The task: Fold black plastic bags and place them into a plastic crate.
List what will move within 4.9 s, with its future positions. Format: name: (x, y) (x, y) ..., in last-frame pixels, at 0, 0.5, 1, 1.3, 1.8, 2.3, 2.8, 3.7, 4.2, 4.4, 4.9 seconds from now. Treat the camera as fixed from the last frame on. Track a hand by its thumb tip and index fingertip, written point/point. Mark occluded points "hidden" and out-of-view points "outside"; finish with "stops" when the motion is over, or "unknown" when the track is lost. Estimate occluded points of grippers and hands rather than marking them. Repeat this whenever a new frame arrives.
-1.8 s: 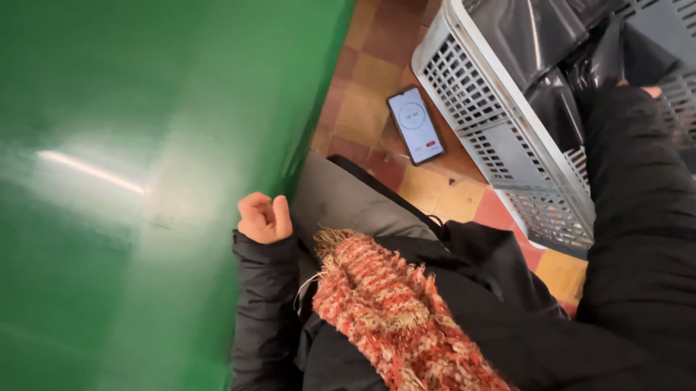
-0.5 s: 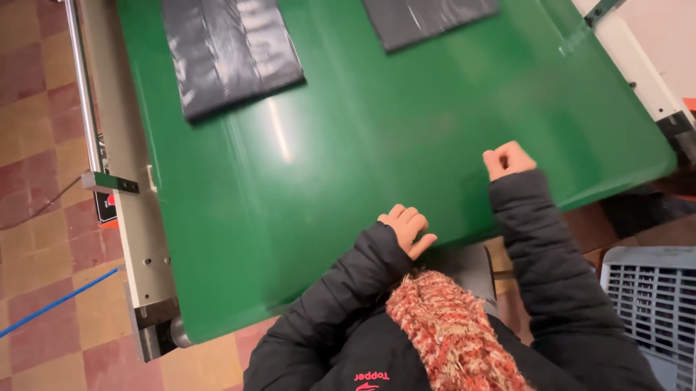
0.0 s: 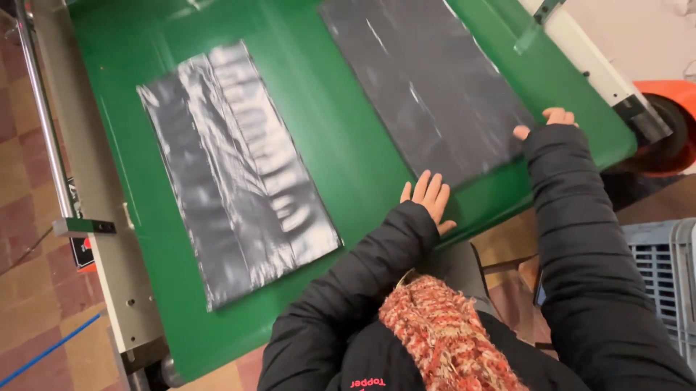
black plastic bag: (426, 85) (425, 95) (419, 116) (412, 155) (411, 142) (407, 144) (409, 163) (417, 172) stops
black plastic bag: (237, 174) (237, 174) (237, 174) (237, 174) (237, 174) (237, 174) (237, 174) (237, 174) (206, 181) (200, 179) (282, 175)
left hand: (450, 225)/(443, 185) (458, 217)/(441, 184) (402, 223)/(401, 216) (353, 167)/(354, 160) (341, 106)/(330, 103) (317, 126)/(358, 128) (371, 210)/(364, 188) (351, 250)/(330, 219) (278, 268)/(265, 252) (263, 288)/(242, 265) (184, 213)/(180, 199)
right hand: (517, 133)/(549, 113) (511, 140)/(538, 124) (553, 164)/(540, 143) (496, 140)/(501, 130) (436, 82)/(446, 54) (447, 99)/(445, 92) (448, 188)/(438, 171) (428, 219)/(433, 205) (278, 273)/(253, 247) (275, 258)/(266, 253) (352, 175)/(348, 167)

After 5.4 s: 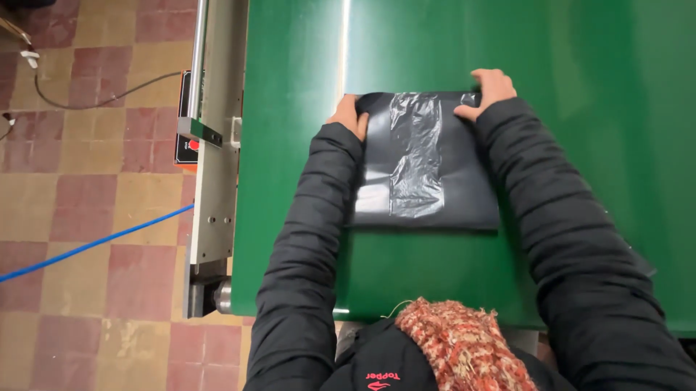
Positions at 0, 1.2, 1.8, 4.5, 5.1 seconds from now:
black plastic bag: (422, 161) (411, 178) (440, 205) outside hidden
left hand: (365, 115)/(353, 95) (363, 223)/(362, 213) (413, 193)/(392, 191) (513, 327)/(502, 327) (393, 296)/(380, 294)
right hand: (459, 105)/(479, 73) (412, 232)/(400, 206) (448, 229)/(443, 210) unknown

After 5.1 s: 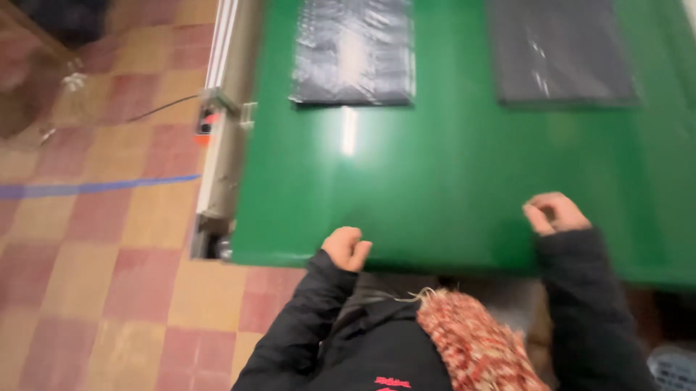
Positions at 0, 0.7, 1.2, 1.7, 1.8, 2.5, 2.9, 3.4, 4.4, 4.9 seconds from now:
black plastic bag: (560, 49) (560, 49) (540, 128) (546, 173) (528, 179) (514, 215) (512, 216) (522, 200) (541, 216) (562, 216)
left hand: (367, 243)/(356, 243) (395, 251)/(389, 229) (511, 254)/(524, 207) (475, 251)/(479, 244) (461, 259)/(466, 250) (465, 148)/(454, 142) (480, 171)/(475, 161) (426, 176)/(438, 177) (495, 256)/(485, 251) (490, 211)/(474, 194)

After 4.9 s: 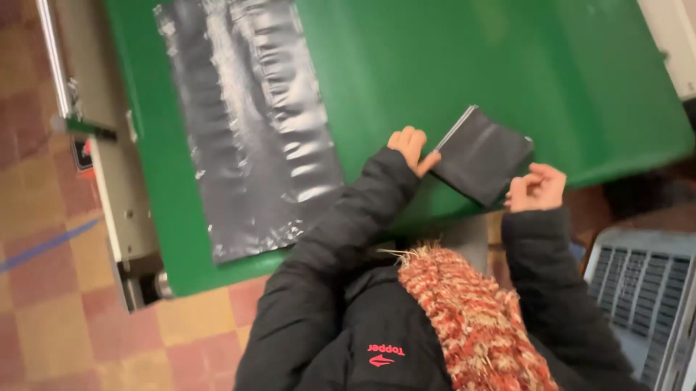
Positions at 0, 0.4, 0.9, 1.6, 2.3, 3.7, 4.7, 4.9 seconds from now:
black plastic bag: (252, 122) (276, 122) (296, 114) (346, 103) (326, 113) (460, 113) outside outside
left hand: (436, 159)/(419, 144) (334, 230)/(320, 194) (296, 231)/(292, 212) (279, 53)/(269, 50) (233, 103)/(280, 103) (414, 114)/(405, 108) (562, 234)/(564, 211) (524, 234)/(525, 224)
right hand: (508, 182)/(526, 167) (382, 210)/(361, 170) (378, 196)/(377, 189) (384, 51)/(397, 34) (380, 105)/(370, 100) (458, 145)/(501, 110) (686, 308)/(668, 276) outside

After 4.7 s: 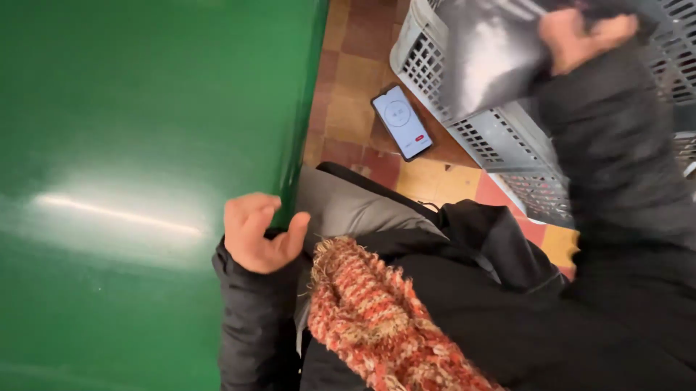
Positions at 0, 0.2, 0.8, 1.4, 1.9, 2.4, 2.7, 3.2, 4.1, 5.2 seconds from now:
black plastic bag: (502, 56) (578, 59) (616, 9) hidden hidden hidden hidden hidden hidden hidden
black plastic bag: hidden hidden hidden (29, 65) (104, 56) (97, 50) (94, 109) (121, 100) (129, 132) (186, 115)
left hand: (303, 208)/(270, 207) (298, 215)/(282, 217) (301, 206)/(285, 226) (297, 198)/(283, 210) (298, 164)/(250, 138) (284, 141)/(232, 129) (226, 217)/(219, 213) (8, 146)/(8, 139) (30, 176)/(84, 131) (169, 128)/(170, 123)
right hand: (476, 84)/(445, 66) (551, 27)/(522, 7) unknown

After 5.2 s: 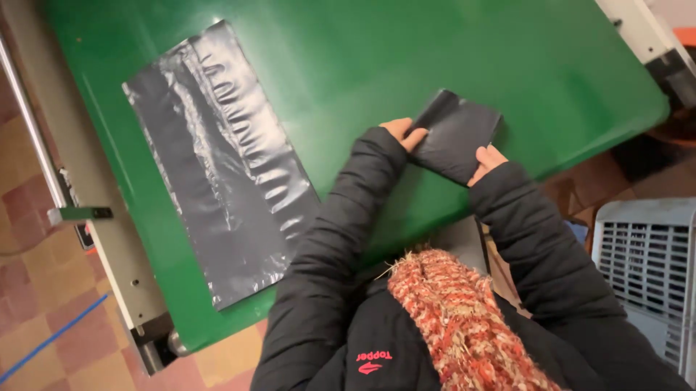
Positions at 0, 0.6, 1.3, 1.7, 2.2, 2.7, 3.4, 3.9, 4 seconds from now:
black plastic bag: (457, 136) (426, 142) stops
black plastic bag: (221, 161) (228, 146) (270, 154) (306, 142) (311, 149) (299, 163) (322, 161) (332, 166) (366, 164)
left hand: (421, 132)/(419, 130) (301, 261)/(273, 221) (226, 285)/(225, 277) (193, 121)/(186, 118) (234, 126)/(219, 116) (182, 173)/(222, 154) (265, 184)/(279, 196) (287, 165)/(276, 161) (316, 163)/(308, 156)
right hand: (477, 147)/(464, 136) (340, 204)/(331, 185) (347, 235)/(340, 225) (315, 91)/(317, 82) (302, 91)/(303, 74) (307, 165)/(296, 164) (304, 224)/(294, 212) (335, 186)/(346, 165) (368, 175)/(394, 140)

